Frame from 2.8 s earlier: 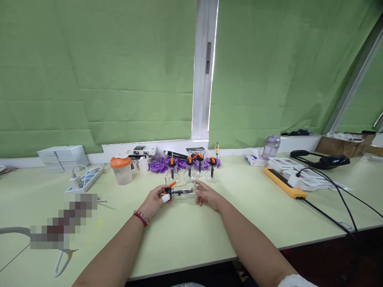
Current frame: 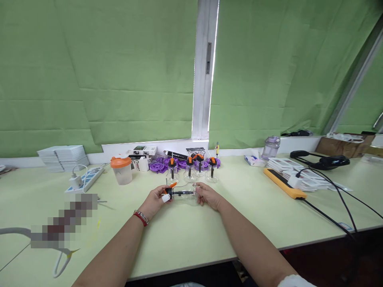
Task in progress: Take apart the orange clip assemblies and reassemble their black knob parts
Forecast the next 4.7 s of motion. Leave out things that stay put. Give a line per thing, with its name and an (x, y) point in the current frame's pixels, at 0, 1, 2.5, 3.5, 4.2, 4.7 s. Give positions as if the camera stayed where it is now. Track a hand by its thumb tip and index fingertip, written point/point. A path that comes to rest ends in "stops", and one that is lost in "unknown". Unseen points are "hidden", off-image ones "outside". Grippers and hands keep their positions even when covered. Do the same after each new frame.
clear glass bottle: (187, 194) (187, 194) (187, 193) (175, 196) (155, 183) (156, 180)
black pump head with orange lever: (169, 192) (169, 192) (169, 192) (167, 188) (153, 171) (154, 165)
left hand: (172, 196)/(172, 188) (173, 196)/(172, 188) (173, 195)/(173, 188) (176, 196)/(168, 178) (160, 188)/(152, 179) (156, 188)/(146, 179)
right hand: (196, 188)/(193, 187) (196, 184)/(193, 190) (196, 182)/(194, 190) (177, 202)/(181, 197) (187, 198)/(188, 193) (209, 180)/(221, 173)

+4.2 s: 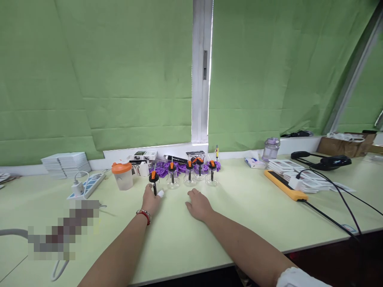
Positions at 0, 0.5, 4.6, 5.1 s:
right hand: (187, 202)/(188, 197) (209, 183)/(221, 176) unknown

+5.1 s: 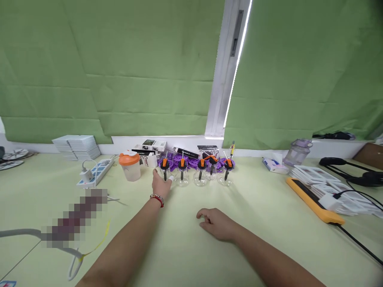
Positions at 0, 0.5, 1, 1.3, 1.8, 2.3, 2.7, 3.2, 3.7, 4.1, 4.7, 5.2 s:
clear glass bottle: (166, 177) (163, 180) (167, 206) (170, 212) (171, 213) (175, 201) (172, 199) (172, 211) (172, 211) (172, 212) (171, 210) (169, 208)
black pump head with orange lever: (165, 163) (159, 167) (164, 179) (176, 187) (176, 189) (178, 182) (177, 181) (176, 187) (176, 187) (176, 187) (175, 186) (171, 183)
left hand: (172, 178)/(157, 167) (167, 175)/(162, 172) (168, 187)/(172, 185) (179, 190)/(181, 192) (180, 186)/(180, 185) (182, 177)/(182, 177) (180, 177)/(181, 177) (182, 182)/(181, 184) (180, 183)/(180, 186) (180, 182)/(180, 185) (180, 181)/(180, 183) (175, 178)/(176, 179)
right hand: (203, 223)/(198, 220) (190, 205)/(189, 206) (201, 185)/(196, 193) (202, 180)/(200, 190) (199, 181)/(199, 189) (197, 174)/(197, 182) (197, 174)/(198, 181) (197, 183)/(198, 185) (197, 180)/(198, 186) (196, 180)/(199, 186) (197, 180)/(198, 185) (197, 187)/(195, 187)

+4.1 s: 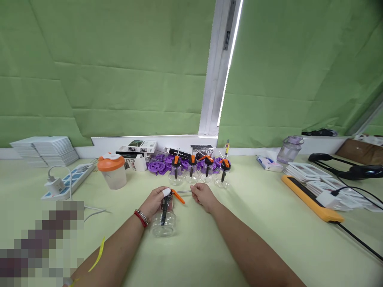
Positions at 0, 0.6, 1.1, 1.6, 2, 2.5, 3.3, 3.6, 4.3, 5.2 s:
clear glass bottle: (164, 223) (164, 219) (162, 216) (175, 202) (191, 206) (190, 198) (189, 195) (190, 192) (192, 183) (205, 177)
black pump head with orange lever: (168, 194) (167, 192) (163, 188) (160, 186) (171, 205) (169, 200) (168, 198) (169, 198) (172, 192) (166, 194)
left hand: (172, 190)/(172, 192) (172, 188)/(172, 190) (166, 185)/(167, 185) (163, 181)/(163, 182) (173, 192)/(173, 198) (169, 185)/(171, 195) (167, 184)/(170, 193) (167, 183)/(171, 193) (177, 190)/(175, 193) (165, 183)/(168, 191)
right hand: (191, 186)/(194, 192) (192, 186)/(192, 191) (192, 192)/(190, 193) (187, 193)/(183, 203) (195, 202)/(191, 199) (195, 208)/(194, 184) (194, 205)/(192, 186) (198, 213)/(194, 184) (200, 198)/(198, 182) (215, 192)/(209, 178)

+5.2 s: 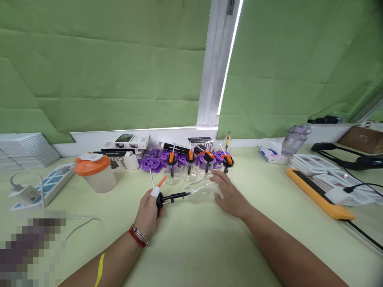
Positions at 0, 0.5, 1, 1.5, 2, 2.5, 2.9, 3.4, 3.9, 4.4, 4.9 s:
clear glass bottle: (207, 189) (219, 189) (223, 186) stops
black pump head with orange lever: (160, 200) (161, 200) (164, 202) (168, 216) (172, 203) (172, 203) (173, 204) (169, 205) (167, 201) (171, 201) (171, 203)
black pump cylinder: (178, 195) (180, 196) (184, 199) (182, 247) (169, 237) (167, 237) (172, 235) (189, 227) (190, 201) stops
left hand: (159, 188)/(162, 197) (160, 188)/(163, 196) (164, 190)/(166, 198) (176, 204)/(174, 213) (175, 200)/(176, 205) (170, 194)/(177, 203) (179, 208)/(180, 198) (172, 200)/(172, 195) (167, 208)/(165, 191) (177, 206)/(172, 194) (177, 207)/(175, 203)
right hand: (217, 195)/(210, 180) (216, 198)/(222, 182) (221, 191)/(234, 174) (185, 189)/(186, 192) (193, 195)/(195, 198) (192, 193)/(190, 198) (193, 196)/(189, 199) (198, 190)/(198, 189) (192, 204)/(185, 203) (190, 203)/(186, 202) (191, 205)/(188, 200)

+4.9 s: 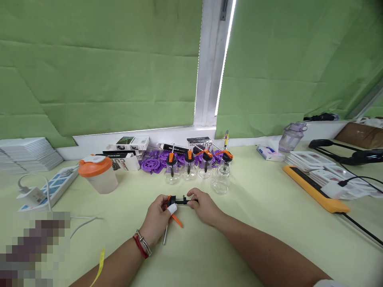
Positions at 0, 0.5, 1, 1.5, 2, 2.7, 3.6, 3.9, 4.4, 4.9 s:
black pump cylinder: (189, 201) (187, 202) (187, 200) (187, 200) (187, 200) (187, 200) (187, 201) (187, 200) (188, 199) (205, 194)
left hand: (177, 204)/(175, 201) (179, 204)/(175, 202) (179, 203)/(175, 201) (178, 203)/(175, 202) (178, 203)/(175, 201) (178, 202)/(175, 201) (179, 204)/(175, 202) (179, 203)/(175, 201) (176, 201)/(172, 200) (171, 198)/(169, 199)
right hand: (190, 202)/(188, 198) (187, 204)/(184, 198) (187, 203)/(185, 199) (187, 203)/(185, 199) (187, 202)/(186, 199) (187, 202)/(186, 199) (187, 203)/(185, 199) (187, 203)/(185, 197) (187, 202)/(185, 197) (203, 197)/(202, 197)

